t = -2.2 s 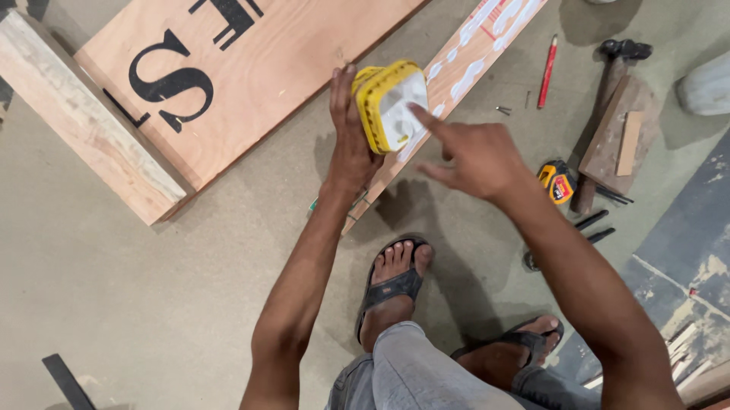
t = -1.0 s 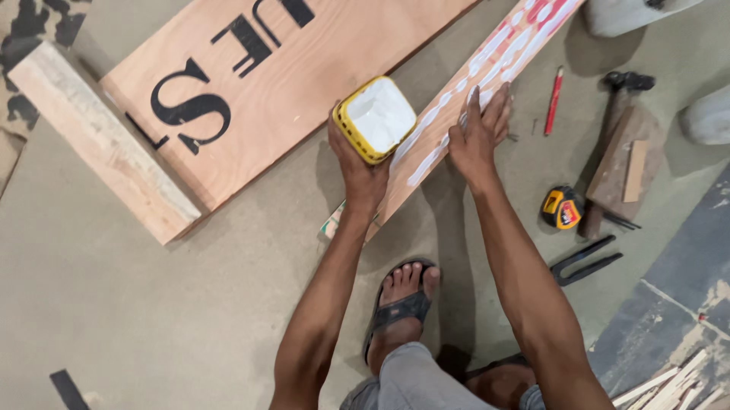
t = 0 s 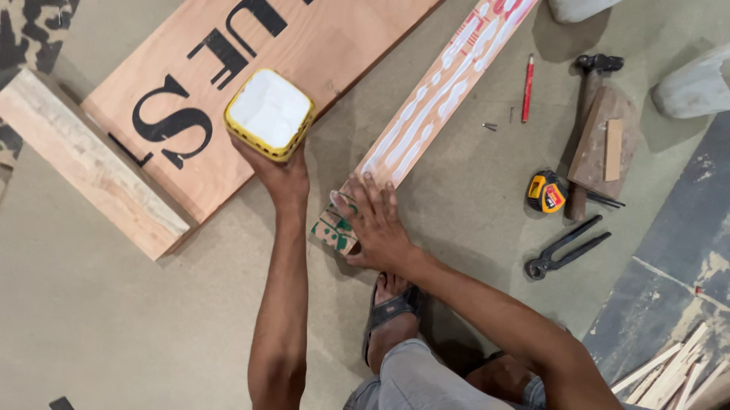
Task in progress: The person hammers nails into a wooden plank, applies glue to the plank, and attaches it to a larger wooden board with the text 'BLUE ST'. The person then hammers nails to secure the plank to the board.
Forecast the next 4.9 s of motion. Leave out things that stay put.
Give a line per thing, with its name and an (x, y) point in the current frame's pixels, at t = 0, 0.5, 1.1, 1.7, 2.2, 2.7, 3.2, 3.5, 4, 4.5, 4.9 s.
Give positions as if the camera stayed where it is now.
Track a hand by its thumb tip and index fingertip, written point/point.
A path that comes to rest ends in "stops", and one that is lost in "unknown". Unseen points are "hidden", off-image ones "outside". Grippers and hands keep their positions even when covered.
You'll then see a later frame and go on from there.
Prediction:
yellow glue tub: (269, 114) (357, 122) (367, 114) (333, 122) (333, 126) (333, 125) (336, 124) (337, 125) (369, 140) (355, 112) (344, 117)
narrow wooden plank: (433, 105) (447, 47) (429, 44) stops
left hand: (302, 133)/(237, 119) (367, 142)/(324, 104) (386, 138)/(335, 101) (358, 144)/(303, 121) (359, 145)/(303, 123) (358, 143)/(305, 121) (361, 145)/(307, 120) (362, 148)/(307, 121) (371, 156)/(343, 123) (370, 135)/(323, 107) (365, 139)/(310, 115)
right hand: (343, 258)/(334, 194) (388, 178)/(415, 104) (399, 168)/(394, 122) (420, 117)/(426, 77) (392, 163)/(396, 113) (427, 120)/(451, 72) (403, 155)/(428, 109) (394, 189)/(410, 140) (382, 200)/(376, 129) (406, 173)/(387, 151) (427, 106)/(447, 61)

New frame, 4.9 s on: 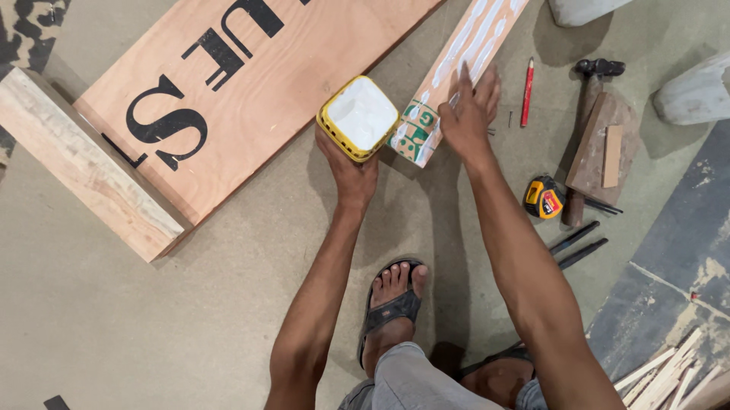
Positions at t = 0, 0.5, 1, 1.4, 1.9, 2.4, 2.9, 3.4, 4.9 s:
yellow glue tub: (358, 118) (348, 118) (339, 158) (350, 167) (350, 177) (350, 177) (350, 177) (342, 174) (682, 149)
brown wooden block with small strip on top: (605, 148) (605, 148) (605, 148) (605, 148) (605, 148) (605, 148) (605, 148) (605, 148) (714, 153)
left hand: (378, 141)/(323, 114) (376, 138)/(318, 114) (352, 180)/(319, 152) (324, 191)/(308, 159) (324, 182)/(316, 156) (325, 183)/(316, 157) (320, 182)/(312, 157) (352, 198)/(320, 162) (608, 178)/(621, 137)
right hand: (442, 108)/(466, 63) (404, 170)/(423, 117) (403, 110)/(410, 53) (385, 90)/(397, 31) (374, 118)/(356, 83) (349, 124)/(325, 105) (360, 108)/(330, 86) (452, 99)/(455, 74) (662, 162)/outside

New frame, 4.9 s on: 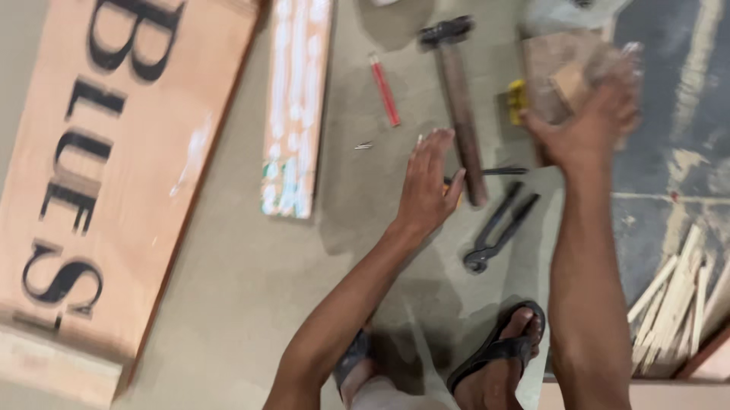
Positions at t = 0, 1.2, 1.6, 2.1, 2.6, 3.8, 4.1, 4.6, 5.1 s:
narrow wooden plank: (297, 91) (297, 91) (297, 91) (297, 91) (297, 91) (206, 190) (164, 202) (163, 197) (173, 190)
brown wooden block with small strip on top: (574, 91) (477, 227) stops
left hand: (460, 173)/(447, 131) (187, 309)/(150, 302) (185, 308)/(152, 304) (185, 311)/(152, 303) (189, 302)/(147, 303) outside/(113, 379) (94, 407)/(126, 369) (156, 378)/(91, 406) (157, 376)/(86, 384)
right hand: (525, 120)/(628, 60) (199, 226)/(154, 204) (166, 277)/(144, 261) (161, 258)/(128, 246) (143, 276)/(98, 249) (192, 221)/(140, 219) (162, 240)/(82, 253) (161, 261)/(76, 258) (170, 258)/(96, 255)

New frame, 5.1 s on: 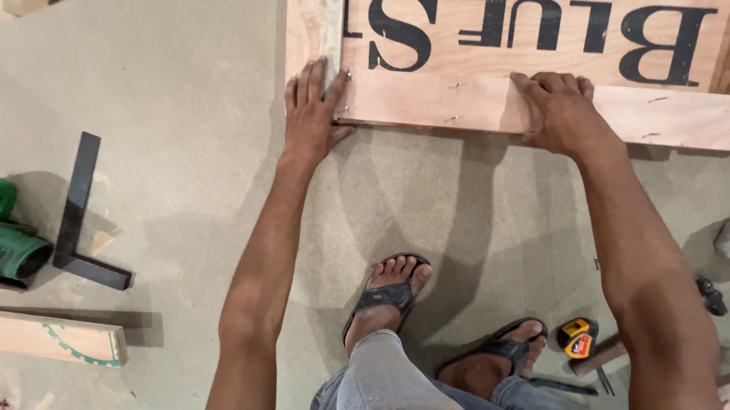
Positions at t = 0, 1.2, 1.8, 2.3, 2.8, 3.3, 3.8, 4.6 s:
ball-peen hammer: (605, 355) (605, 355) (709, 291) (654, 178) (635, 171) (491, 95) (394, 124) (408, 115)
left hand: (351, 135)/(344, 70) (358, 122)/(359, 64) (362, 112)/(364, 54) (364, 117)/(364, 60) (366, 113)/(366, 55) (365, 123)/(326, 56) (363, 119)/(322, 54) (362, 116)/(321, 54)
right hand: (527, 143)/(520, 75) (532, 138)/(563, 69) (698, 293)/(720, 296) (673, 174)/(660, 166) (657, 174)/(657, 163) (476, 138)/(481, 139) (425, 171)/(435, 157) (426, 169)/(437, 152)

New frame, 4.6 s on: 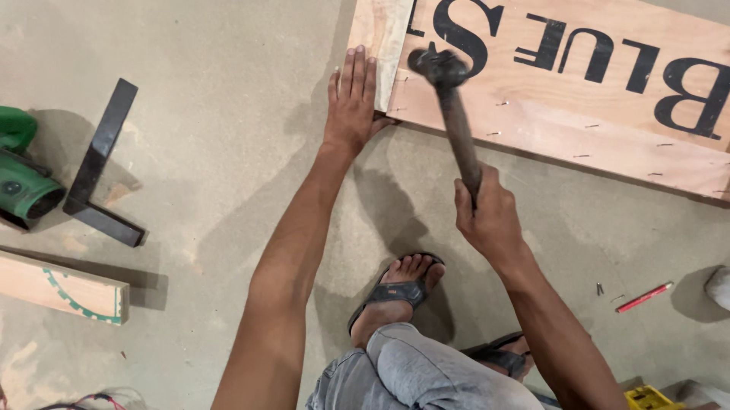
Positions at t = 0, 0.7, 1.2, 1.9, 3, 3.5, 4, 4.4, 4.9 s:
ball-peen hammer: (459, 131) (541, 165) (533, 129) (432, 143) (434, 151) (429, 149) (455, 164) (475, 132) (477, 33)
left hand: (393, 125)/(369, 58) (393, 125)/(369, 59) (392, 123)/(372, 56) (387, 116)/(370, 54) (390, 168)/(381, 132) (386, 164)/(375, 127) (409, 137)/(368, 77) (382, 132)/(365, 83) (391, 134)/(364, 84)
right hand: (458, 185)/(472, 170) (478, 194)/(488, 189) (482, 203)/(483, 196) (437, 180)/(450, 172) (441, 196)/(454, 187) (437, 187)/(449, 181) (447, 194)/(455, 192) (486, 162)/(502, 121) (525, 35)/(526, 42)

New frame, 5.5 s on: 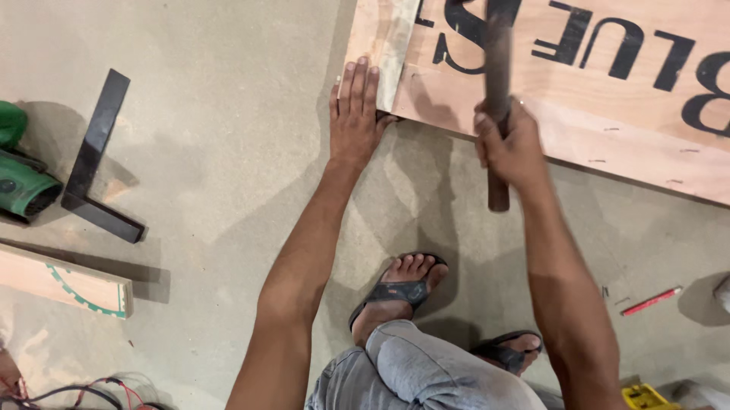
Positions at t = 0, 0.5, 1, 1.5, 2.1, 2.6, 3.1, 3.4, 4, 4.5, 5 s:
ball-peen hammer: (497, 85) (543, 120) (436, 116) (508, 101) (564, 120) (516, 169) (549, 153) (458, 93) (456, 106) (601, 211) (607, 235)
left hand: (395, 122)/(372, 70) (393, 123)/(368, 71) (391, 115)/(371, 65) (376, 128)/(385, 86) (409, 148)/(417, 110) (405, 146)/(414, 108) (402, 144)/(411, 108) (397, 148)/(411, 106) (403, 147)/(414, 108) (547, 166)/(585, 122) (572, 167)/(588, 107)
right hand: (481, 115)/(489, 105) (497, 159)/(502, 145) (447, 163)/(455, 162) (488, 149)/(496, 141) (478, 164)/(477, 167) (447, 173)/(456, 165) (459, 176)/(465, 169) (446, 148)/(460, 143) (450, 158)/(463, 151) (557, 226)/(561, 223) (581, 252)/(575, 257)

